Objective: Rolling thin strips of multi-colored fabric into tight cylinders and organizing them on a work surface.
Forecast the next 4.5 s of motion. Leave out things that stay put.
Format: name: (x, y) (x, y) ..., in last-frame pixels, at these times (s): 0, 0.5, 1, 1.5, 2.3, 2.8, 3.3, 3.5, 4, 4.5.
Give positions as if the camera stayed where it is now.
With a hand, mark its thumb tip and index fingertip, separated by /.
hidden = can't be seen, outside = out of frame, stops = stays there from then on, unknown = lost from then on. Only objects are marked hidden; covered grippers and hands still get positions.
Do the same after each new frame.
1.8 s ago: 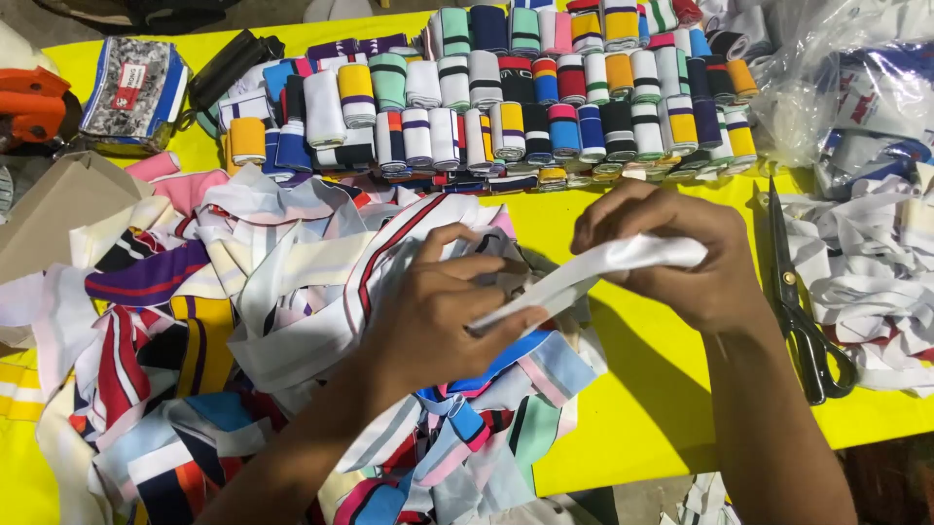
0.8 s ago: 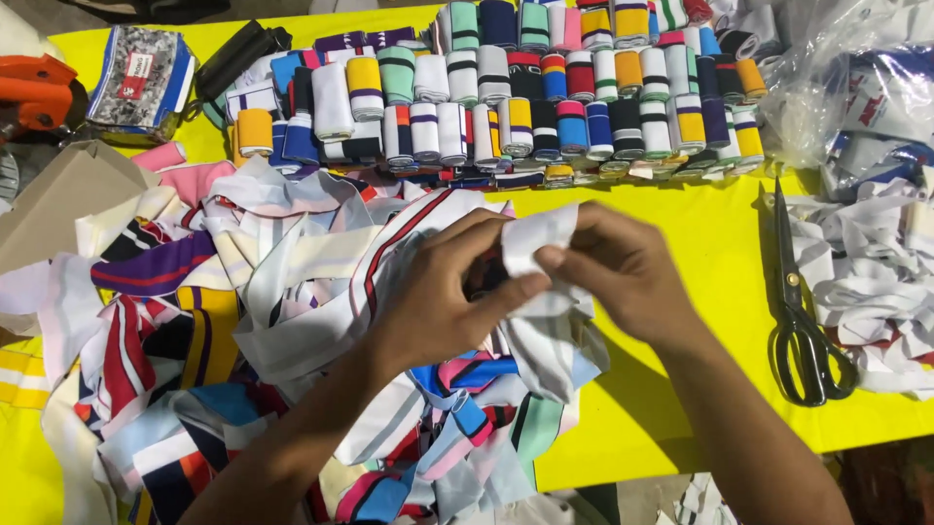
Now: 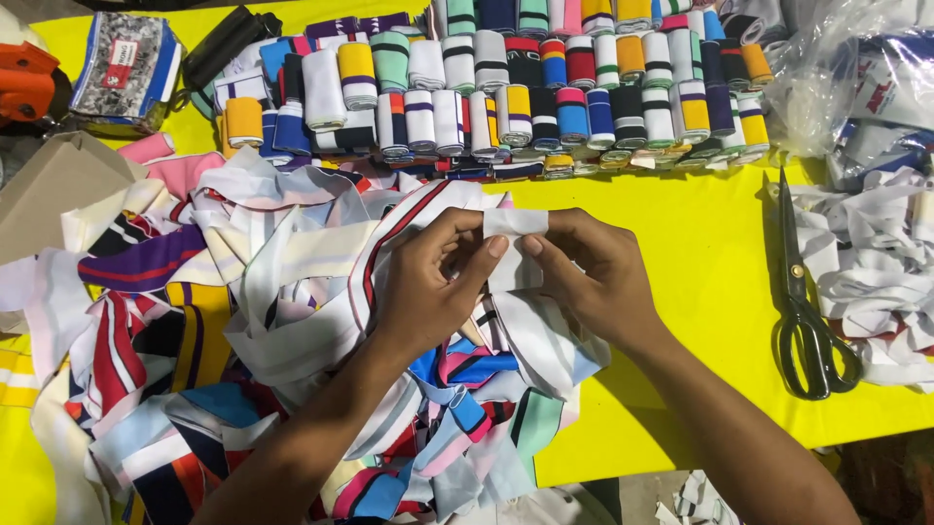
right hand: (536, 249)/(523, 221) (553, 236)/(530, 223) (533, 246)/(520, 222) (536, 246)/(527, 229) (530, 250)/(522, 229) (533, 245)/(520, 227) (533, 246)/(522, 228) (539, 250)/(525, 231) (530, 260)/(527, 239) (538, 251)/(528, 229)

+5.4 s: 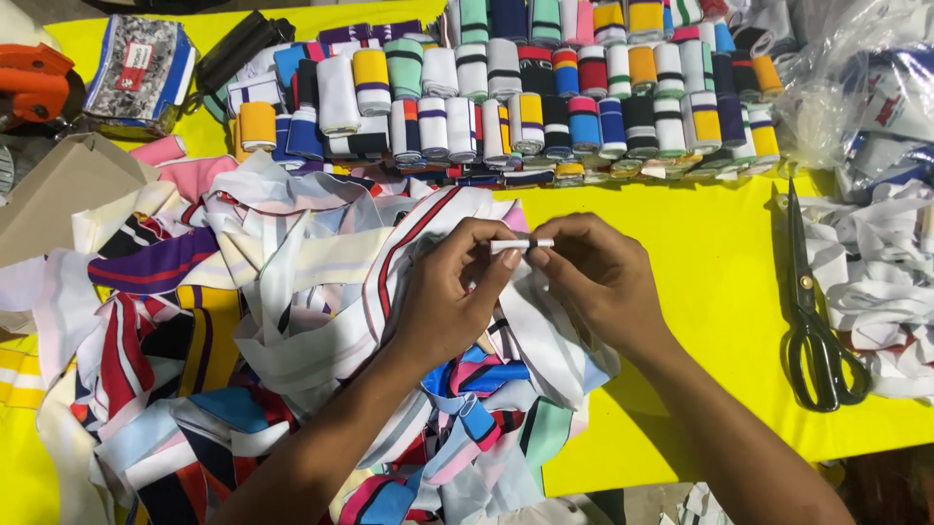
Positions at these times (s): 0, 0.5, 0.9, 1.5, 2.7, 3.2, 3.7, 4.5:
left hand: (509, 253)/(514, 242) (483, 249)/(517, 248) (511, 251)/(512, 243) (495, 248)/(519, 250) (509, 252)/(517, 240) (481, 249)/(514, 248) (516, 254)/(515, 244) (510, 253)/(512, 242)

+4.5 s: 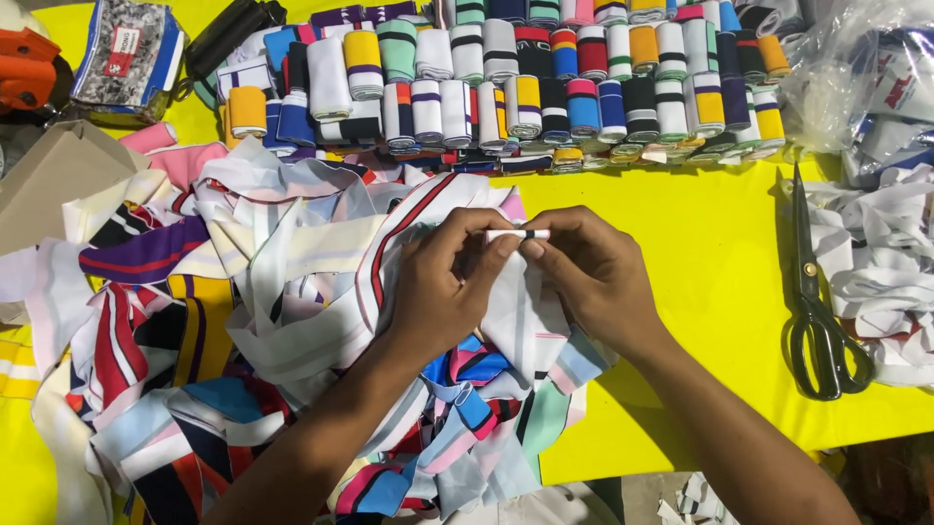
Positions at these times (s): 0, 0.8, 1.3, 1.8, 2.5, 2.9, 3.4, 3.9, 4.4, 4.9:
white fabric strip with black stripe: (518, 251) (513, 248) (520, 245) (522, 246) (514, 244) (503, 231) (516, 245) (524, 243) (521, 246) (522, 251)
right hand: (540, 248)/(526, 224) (539, 243)/(529, 228) (542, 243)/(529, 215) (544, 239)/(531, 217) (551, 246)/(539, 225) (515, 264)/(521, 182) (537, 252)/(531, 221) (545, 247)/(535, 221) (543, 247)/(536, 222) (551, 243)/(538, 227)

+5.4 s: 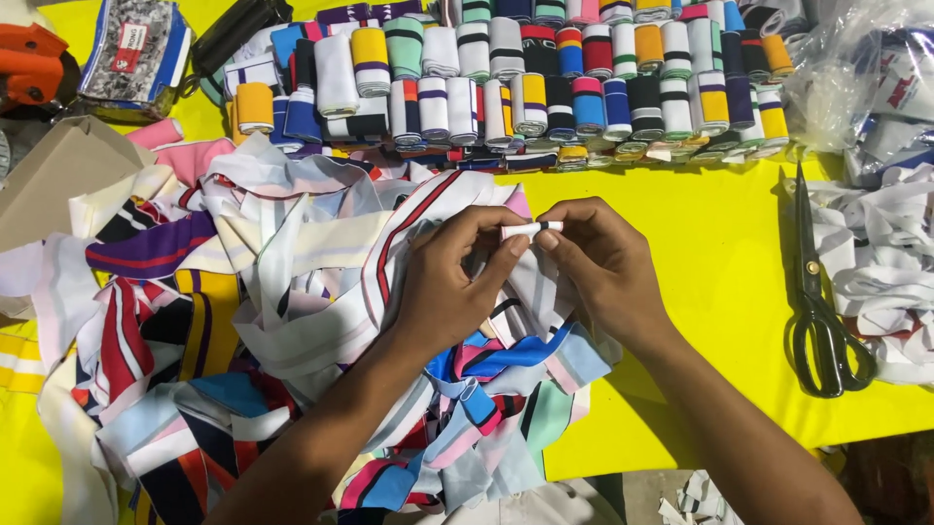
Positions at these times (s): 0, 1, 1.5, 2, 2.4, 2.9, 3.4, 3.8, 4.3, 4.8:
left hand: (520, 238)/(522, 219) (489, 232)/(520, 222) (512, 233)/(512, 204) (521, 239)/(528, 230) (517, 235)/(528, 223) (498, 231)/(523, 213) (522, 244)/(522, 229) (515, 238)/(518, 224) (507, 240)/(528, 228) (528, 245)/(524, 204)

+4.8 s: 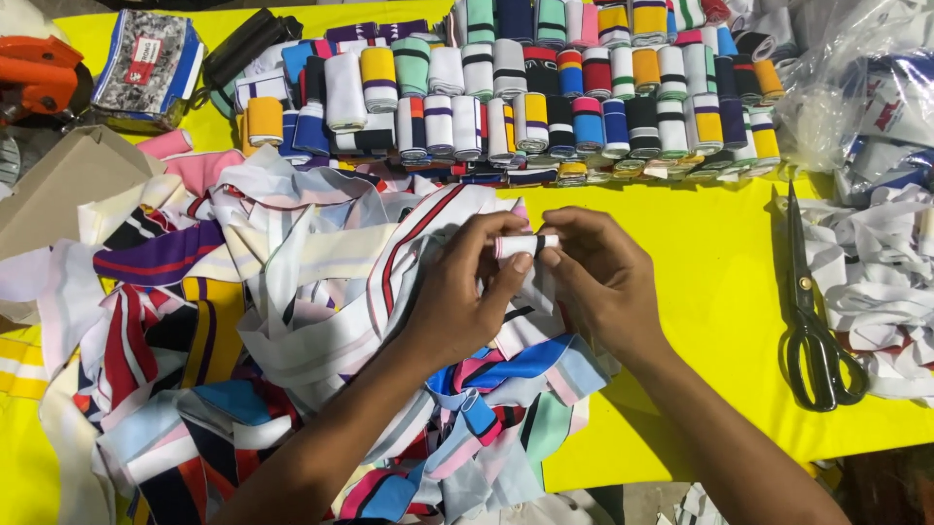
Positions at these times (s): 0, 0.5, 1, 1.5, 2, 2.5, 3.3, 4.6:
white fabric strip with black stripe: (527, 252) (534, 250) (539, 269) (530, 252) (528, 253) (580, 227) (531, 261) (516, 259)
left hand: (527, 257)/(523, 218) (518, 253)/(525, 241) (500, 256)/(533, 256) (521, 251)/(521, 233) (515, 251)/(527, 235) (542, 383)/(498, 394) (514, 268)/(516, 240) (502, 259)/(516, 244)
right hand: (551, 253)/(546, 215) (549, 259)/(544, 219) (562, 263)/(553, 237) (553, 255)/(549, 218) (549, 259)/(541, 230) (610, 215)/(614, 187) (548, 268)/(542, 247) (536, 269)/(523, 232)

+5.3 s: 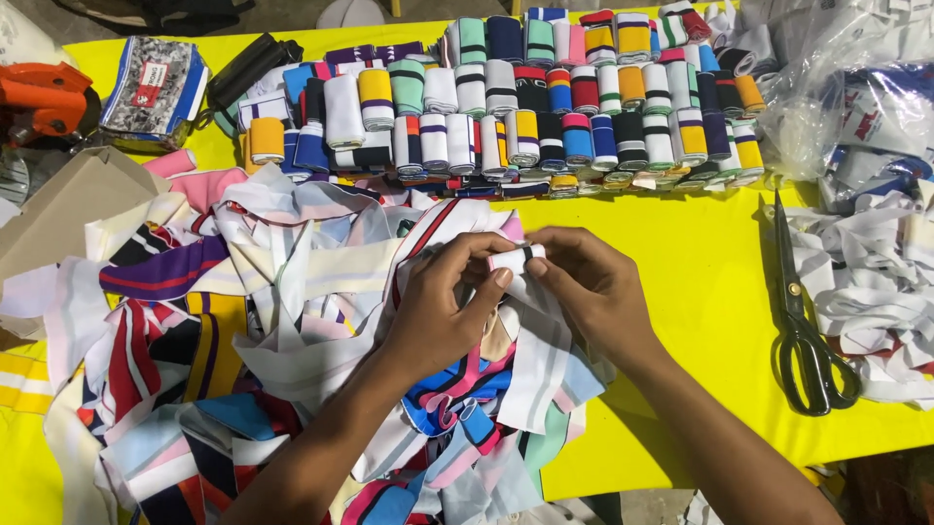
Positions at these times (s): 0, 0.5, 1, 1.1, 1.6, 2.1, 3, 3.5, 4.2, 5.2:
left hand: (505, 267)/(510, 246) (504, 267)/(511, 250) (516, 288)/(505, 227) (516, 278)/(512, 230) (504, 268)/(509, 250) (497, 267)/(515, 252) (513, 272)/(509, 252) (507, 280)/(497, 235) (507, 270)/(506, 258) (492, 263)/(499, 239)

